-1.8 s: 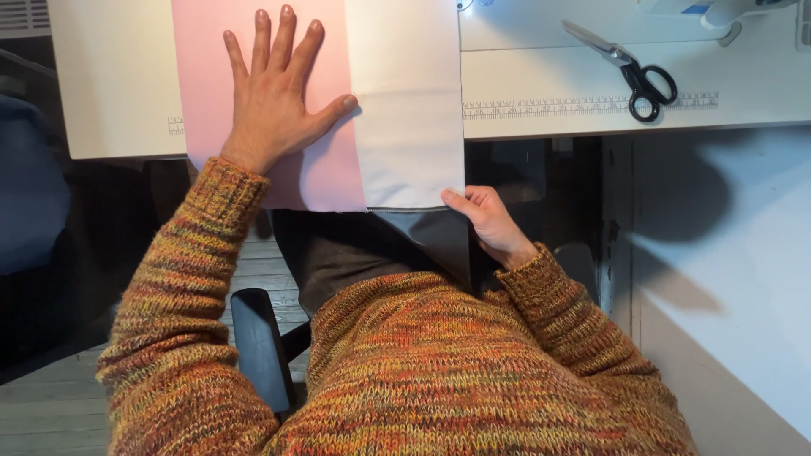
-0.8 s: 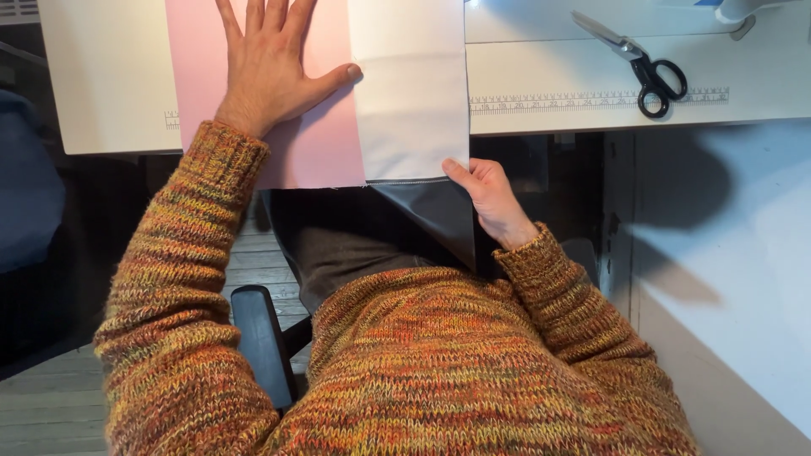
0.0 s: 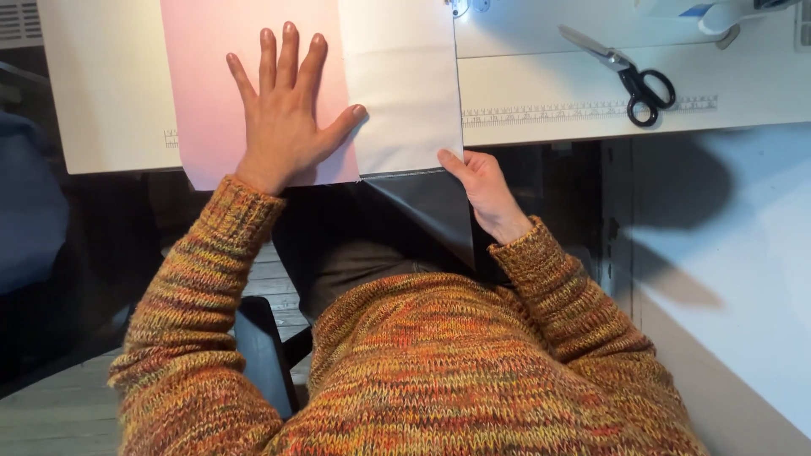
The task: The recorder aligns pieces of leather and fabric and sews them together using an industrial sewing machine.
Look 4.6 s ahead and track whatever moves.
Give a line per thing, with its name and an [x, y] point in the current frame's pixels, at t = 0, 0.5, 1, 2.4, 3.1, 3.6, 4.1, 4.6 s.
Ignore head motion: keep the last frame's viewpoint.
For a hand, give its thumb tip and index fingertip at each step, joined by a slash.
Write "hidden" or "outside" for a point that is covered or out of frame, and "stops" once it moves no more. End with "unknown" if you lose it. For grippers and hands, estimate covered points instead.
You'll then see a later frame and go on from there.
pink fabric panel: [215, 91] [214, 88] [213, 82] [209, 65] [221, 43] outside [201, 14] [201, 9]
black and white leather strip: [409, 162] [406, 153] [408, 144] [403, 133] [401, 130] [401, 121] stops
left hand: [361, 112]/[318, 37] [357, 99]/[312, 23] [357, 81]/[309, 1] [349, 61]/outside [374, 102]/outside [371, 108]/outside [369, 111]/outside [365, 111]/outside
right hand: [445, 156]/[434, 168] [451, 155]/[440, 170] [449, 158]/[436, 171] [432, 206]/[417, 210] [427, 207]/[416, 212] [457, 197]/[471, 202] [439, 160]/[454, 113] [436, 158]/[451, 110]

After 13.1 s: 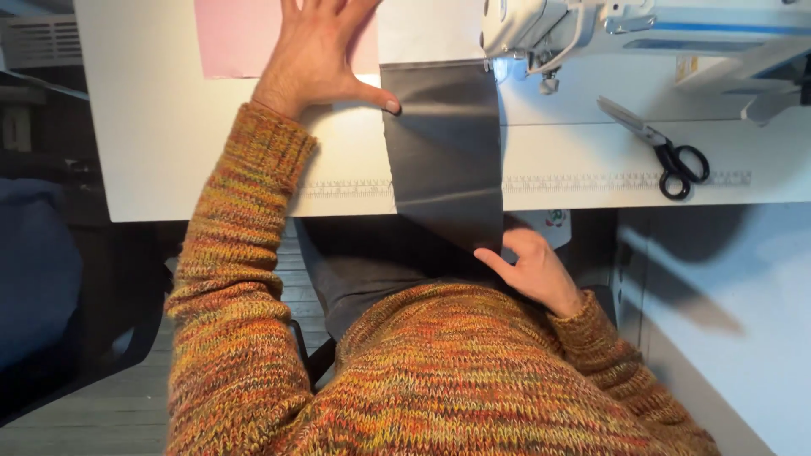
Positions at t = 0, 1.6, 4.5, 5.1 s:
pink fabric panel: [241, 32] [403, 222] [296, 144] [289, 135]
black and white leather strip: [444, 139] [619, 89] [548, 169] [455, 149]
left hand: [400, 114]/outside [452, 158]/[449, 132] outside/[403, 29] outside/[372, 20]

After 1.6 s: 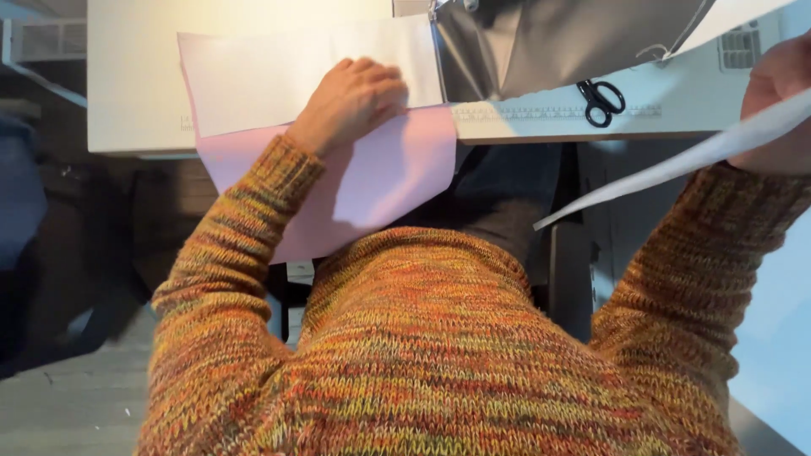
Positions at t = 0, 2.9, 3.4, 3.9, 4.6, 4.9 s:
pink fabric panel: [361, 175] [270, 109] [263, 96] [263, 87] stops
black and white leather strip: [532, 48] [468, 93] [389, 72] [410, 91] [410, 80] [410, 78]
left hand: [403, 115]/[400, 93] outside/[362, 15] outside/[336, 3] outside/[346, 11] outside/[361, 12] outside/[359, 29]

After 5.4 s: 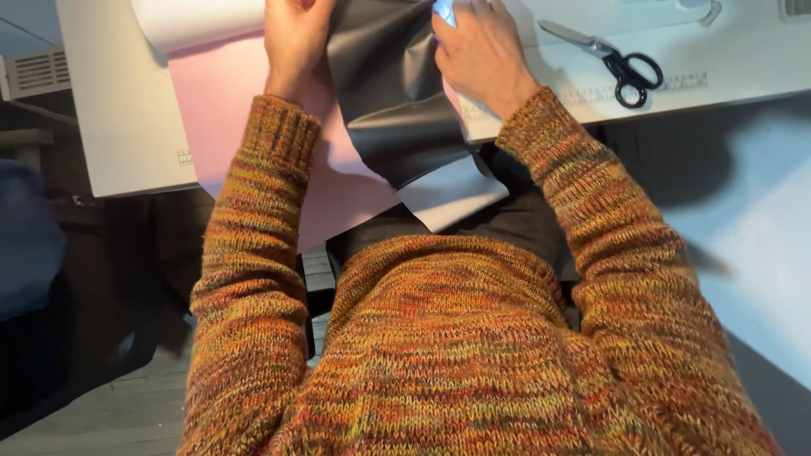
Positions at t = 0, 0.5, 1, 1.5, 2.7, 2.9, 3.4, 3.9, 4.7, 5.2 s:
pink fabric panel: [231, 114] [225, 95] [227, 92] [233, 101] [224, 73] [211, 72] [217, 70] [217, 71] stops
black and white leather strip: [395, 89] [404, 95] [409, 99] [399, 92] [400, 92] [395, 90] [392, 98] [385, 118] [388, 103] [390, 104]
left hand: outside/[344, 6] [370, 64]/[350, 19] [371, 96]/[369, 54] [350, 22]/[333, 33] [405, 56]/[407, 8] [403, 55]/outside [401, 61]/[420, 3] [396, 63]/[413, 2] [396, 71]/[411, 1] [390, 67]/outside
right hand: [446, 51]/[449, 36] [446, 59]/[448, 35] [454, 59]/[444, 52] [454, 76]/[436, 47] [451, 87]/[442, 48] [459, 100]/[439, 51] [453, 127]/[439, 76] [425, 198]/[438, 209] [424, 174]/[438, 170] [440, 165]/[445, 186]

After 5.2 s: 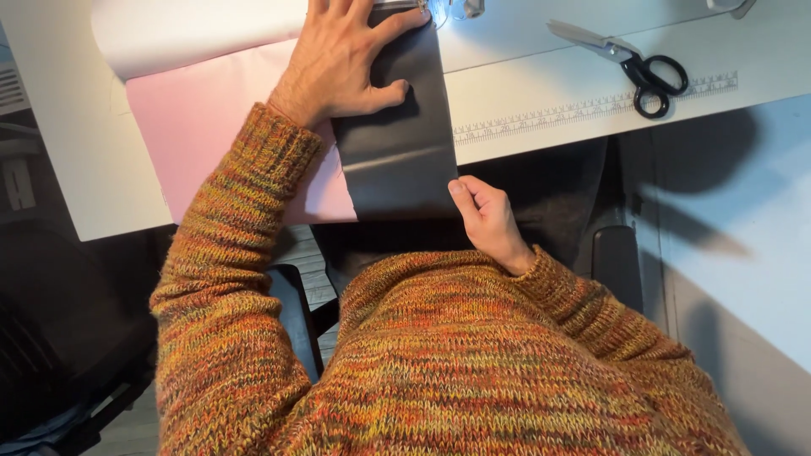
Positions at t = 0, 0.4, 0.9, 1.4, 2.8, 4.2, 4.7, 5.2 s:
pink fabric panel: [215, 111] [215, 106] [212, 104] [206, 114] [200, 143] [212, 137] [215, 144] [217, 146]
black and white leather strip: [397, 124] [395, 121] [396, 121] [391, 126] [392, 122] [396, 125] [397, 135] [401, 141]
left hand: [395, 85]/[409, 14] [398, 85]/[409, 13] [398, 76]/[418, 13] [401, 81]/[420, 17] [321, 103]/[320, 58] [339, 103]/[329, 47] [332, 103]/[331, 64] unknown
right hand: [451, 184]/[457, 203] [451, 187]/[458, 205] [452, 186]/[460, 203] [447, 187]/[457, 205] [454, 184]/[465, 203] [454, 203]/[460, 214] [449, 209]/[461, 218] [454, 204]/[452, 212]

